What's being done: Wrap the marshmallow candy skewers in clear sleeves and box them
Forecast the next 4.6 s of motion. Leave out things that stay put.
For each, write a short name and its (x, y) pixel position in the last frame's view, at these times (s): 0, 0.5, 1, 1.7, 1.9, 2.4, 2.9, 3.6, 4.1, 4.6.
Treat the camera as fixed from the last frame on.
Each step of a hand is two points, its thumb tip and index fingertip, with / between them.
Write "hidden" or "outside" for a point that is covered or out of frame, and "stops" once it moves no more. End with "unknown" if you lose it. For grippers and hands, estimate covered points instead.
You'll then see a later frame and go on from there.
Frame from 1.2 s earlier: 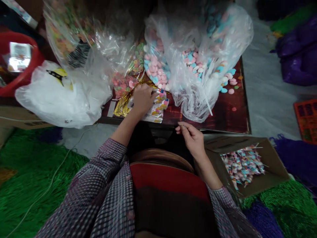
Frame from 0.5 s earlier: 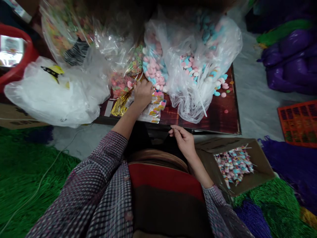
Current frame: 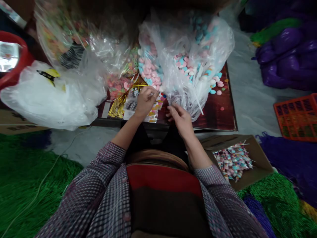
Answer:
clear printed candy sleeve: (158, 98) (165, 100) (167, 97) (175, 108) (174, 117) (176, 112) (174, 113) (174, 111) (163, 99) (160, 96)
gold twist tie: (140, 86) hidden hidden hidden hidden (165, 102) (164, 101) (167, 99) (154, 97) (153, 97)
left hand: (158, 91)/(156, 95) (163, 92)/(166, 95) (171, 101)/(173, 93) (176, 109)/(176, 107) (179, 111)/(181, 105) (171, 110)/(162, 112) (172, 108)/(164, 112) (172, 105)/(163, 113) (156, 92)/(152, 106) (155, 90)/(152, 107)
right hand: (168, 108)/(167, 105) (172, 91)/(170, 102) (165, 96)/(164, 99) (176, 106)/(175, 110) (175, 114)/(179, 123) (184, 109)/(186, 117) (186, 107)/(184, 117) (186, 105)/(180, 111) (217, 80)/(209, 85) (210, 84)/(209, 85)

